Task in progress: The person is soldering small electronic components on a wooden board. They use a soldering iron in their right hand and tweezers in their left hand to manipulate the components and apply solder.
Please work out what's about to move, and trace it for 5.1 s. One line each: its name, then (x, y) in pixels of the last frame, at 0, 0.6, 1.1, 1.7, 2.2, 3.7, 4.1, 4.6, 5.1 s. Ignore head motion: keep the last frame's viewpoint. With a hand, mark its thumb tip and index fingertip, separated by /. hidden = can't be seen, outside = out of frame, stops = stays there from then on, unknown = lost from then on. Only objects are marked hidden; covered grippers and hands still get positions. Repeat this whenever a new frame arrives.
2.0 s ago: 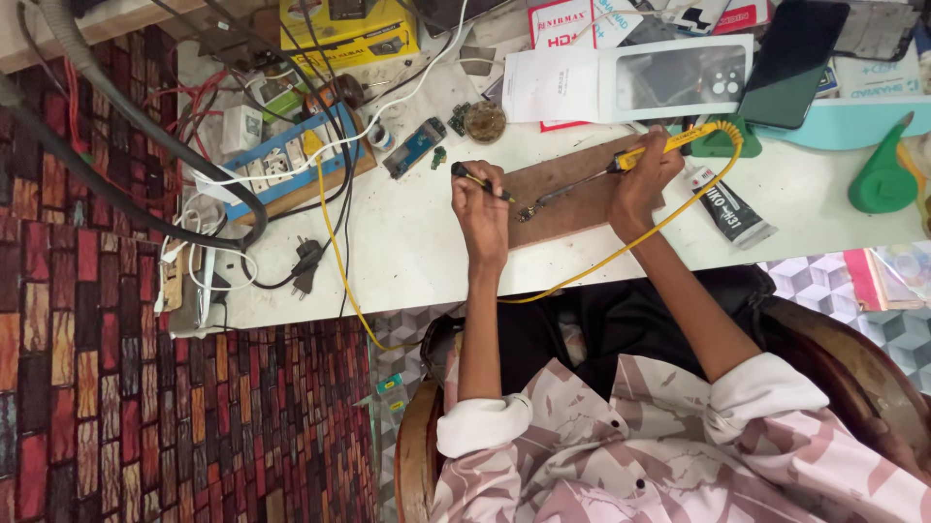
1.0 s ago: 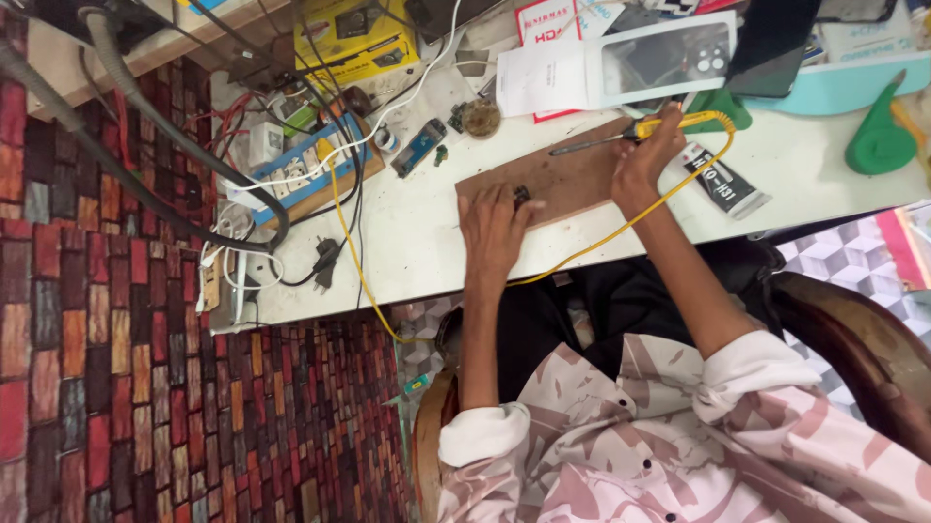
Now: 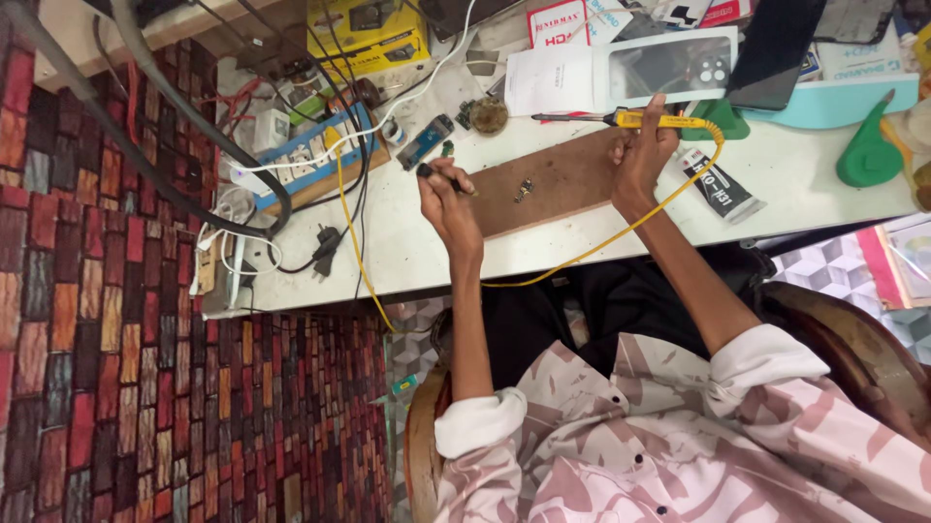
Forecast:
yellow soldering iron: (618, 118) (623, 125) (631, 125) (628, 127) (631, 125) (631, 132) (594, 136) (554, 126) (558, 127)
thin black and green precision tool: (444, 177) (485, 160) (459, 187) (454, 184) (517, 203) (484, 198) (481, 203) stops
small circuit board component: (525, 187) (525, 187) (525, 187) (525, 187) (530, 202) (537, 208) stops
left hand: (439, 173)/(458, 163) (474, 148)/(493, 150) (451, 178)/(455, 179) (443, 179)/(458, 177) (526, 211)/(515, 190) (454, 179)/(486, 205) (449, 189)/(484, 207) (447, 203)/(482, 209) (449, 199)/(482, 206)
right hand: (668, 82)/(639, 115) (673, 85)/(645, 120) (684, 91)/(649, 123) (677, 104)/(654, 117) (679, 101)/(645, 126) (683, 110)/(648, 136) (623, 111)/(614, 129) (558, 127)/(561, 118) (570, 123)/(567, 116)

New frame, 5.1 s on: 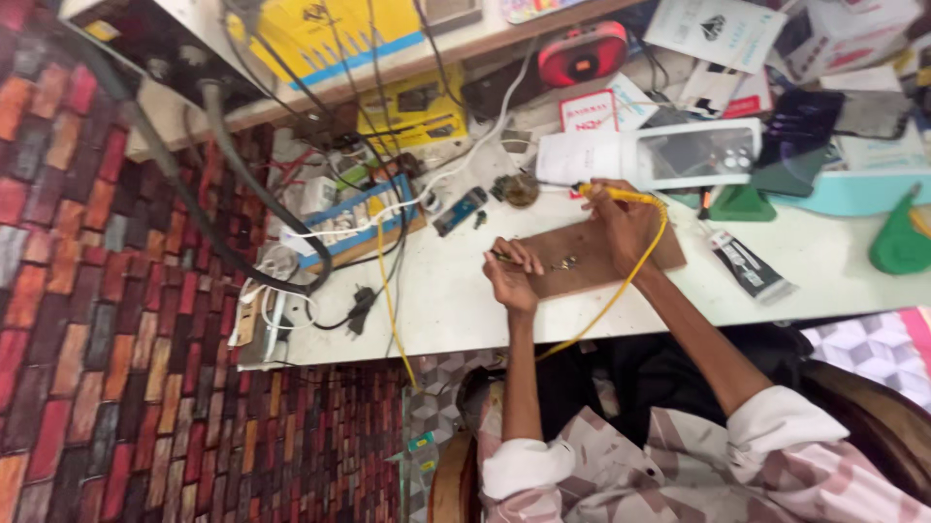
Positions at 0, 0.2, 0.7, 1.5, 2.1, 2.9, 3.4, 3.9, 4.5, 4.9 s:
yellow soldering iron: (586, 189) (656, 197) (670, 211) (645, 237) (646, 234) (594, 209) (582, 212) (576, 218) stops
left hand: (482, 253)/(513, 260) (483, 254)/(511, 255) (500, 250)/(516, 252) (483, 250)/(502, 244) (512, 245)/(525, 245) (502, 249)/(529, 248) stops
right hand: (599, 185)/(595, 179) (672, 203)/(663, 191) (705, 201)/(691, 207) (670, 216)/(663, 235) (669, 213)/(665, 235) (577, 201)/(591, 214) (565, 232)/(584, 214) (558, 237)/(582, 215) (556, 225)/(591, 217) (552, 223)/(589, 217)

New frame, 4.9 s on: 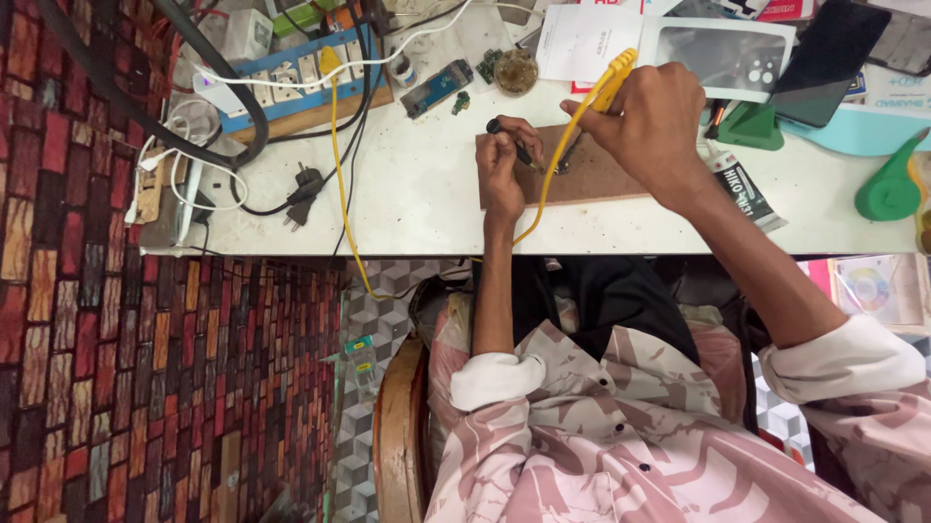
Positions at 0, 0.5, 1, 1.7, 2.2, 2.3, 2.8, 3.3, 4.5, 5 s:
yellow soldering iron: (596, 105) (601, 109) (607, 114) (592, 106) (592, 98) (592, 101) (663, 130) (658, 117) (638, 115) (589, 85)
thin black and green precision tool: (514, 144) (505, 147) (501, 155) (521, 173) (522, 164) (520, 165) (517, 164) (515, 165) (494, 167) (485, 246)
left hand: (500, 130)/(531, 136) (490, 133)/(513, 130) (526, 171)/(509, 147) (536, 175)/(534, 167) (544, 171)/(537, 165) (544, 172)/(534, 164) (540, 169)/(535, 163) (546, 170)/(524, 168) (530, 156)/(508, 131) (476, 194)/(491, 217)
right hand: (569, 110)/(613, 109) (567, 114)/(620, 124) (584, 108)/(620, 114) (571, 109)/(613, 104) (569, 95)/(617, 101) (570, 91)/(616, 107) (664, 106)/(670, 136) (657, 114)/(658, 121) (632, 120)/(645, 102) (578, 92)/(585, 76)

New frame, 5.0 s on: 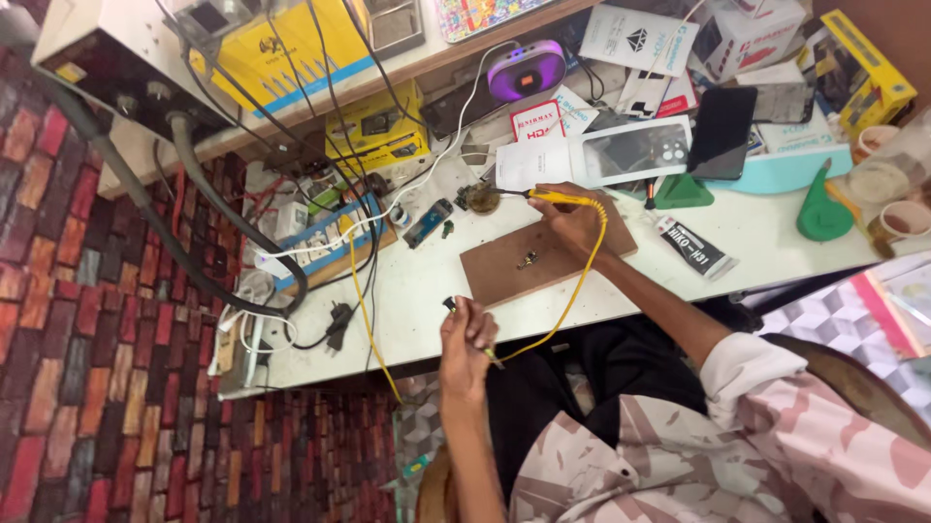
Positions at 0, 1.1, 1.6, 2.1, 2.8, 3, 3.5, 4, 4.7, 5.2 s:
thin black and green precision tool: (474, 334) hidden hidden (463, 317) (473, 311) (487, 288) (474, 261) (486, 261) (804, 321) (528, 366)

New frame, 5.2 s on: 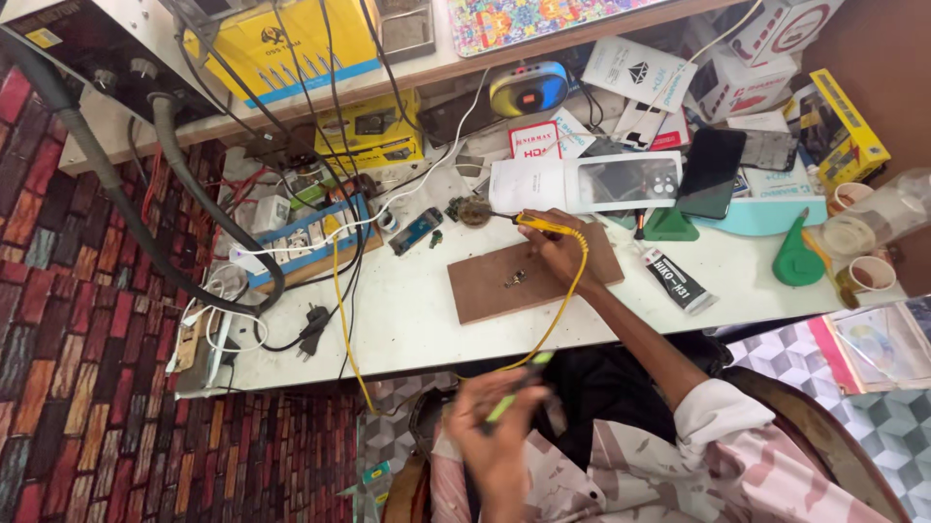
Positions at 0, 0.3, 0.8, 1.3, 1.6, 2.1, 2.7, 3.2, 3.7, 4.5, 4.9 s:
yellow soldering iron: (525, 219) (530, 215) (637, 237) (633, 249) (641, 237) (610, 247) (590, 248) (582, 246) (564, 243) (542, 228) (546, 237)
thin black and green precision tool: (514, 395) (449, 395) (456, 280) (505, 276) (507, 280) (506, 283) (507, 285) (502, 279) stops
left hand: (543, 391)/(520, 377) (467, 381)/(436, 371) (467, 289)/(469, 283) (517, 284)/(502, 265) (519, 281)/(510, 268) (513, 285)/(514, 282) (511, 287)/(515, 282) (515, 284)/(508, 280) (515, 284)/(506, 280) (516, 284)/(500, 279) (515, 284)/(509, 281)
right hand: (522, 228)/(522, 215) (532, 224)/(530, 210) (648, 243)/(642, 232) (633, 259)/(645, 244) (649, 250)/(655, 237) (643, 222)/(628, 247) (614, 215)/(614, 245) (600, 214)/(603, 244) (562, 212)/(576, 241) (529, 236)/(548, 234) (529, 243)/(559, 231)

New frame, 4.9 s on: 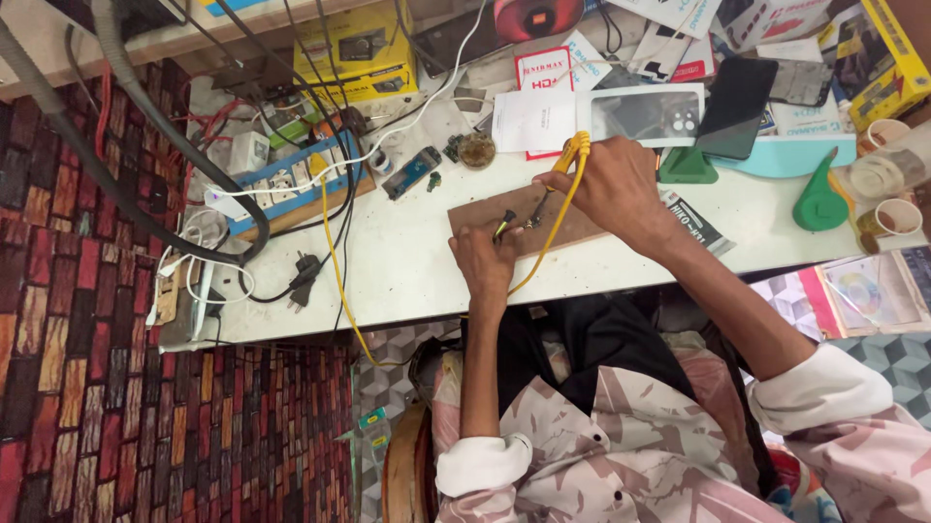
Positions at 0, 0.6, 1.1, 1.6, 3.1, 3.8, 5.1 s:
yellow soldering iron: (559, 174) (558, 175) (559, 178) (556, 179) (573, 201) (663, 171) (765, 161)
thin black and green precision tool: (502, 227) (500, 228) (501, 227) (499, 227) (493, 224) (493, 203) (545, 149)
small circuit board component: (527, 225) (527, 225) (528, 224) (527, 225) (523, 226) (542, 165) hidden
left hand: (519, 228)/(512, 226) (518, 229)/(510, 225) (517, 230)/(507, 227) (517, 229)/(509, 225) (518, 226)/(509, 224) (519, 206)/(510, 202) (570, 158)/(560, 152)
right hand: (540, 181)/(573, 168) (543, 190)/(560, 176) (543, 193)/(562, 181) (540, 176)/(576, 179) (562, 194)/(576, 191) (678, 166)/(684, 201) (787, 165)/(769, 197)

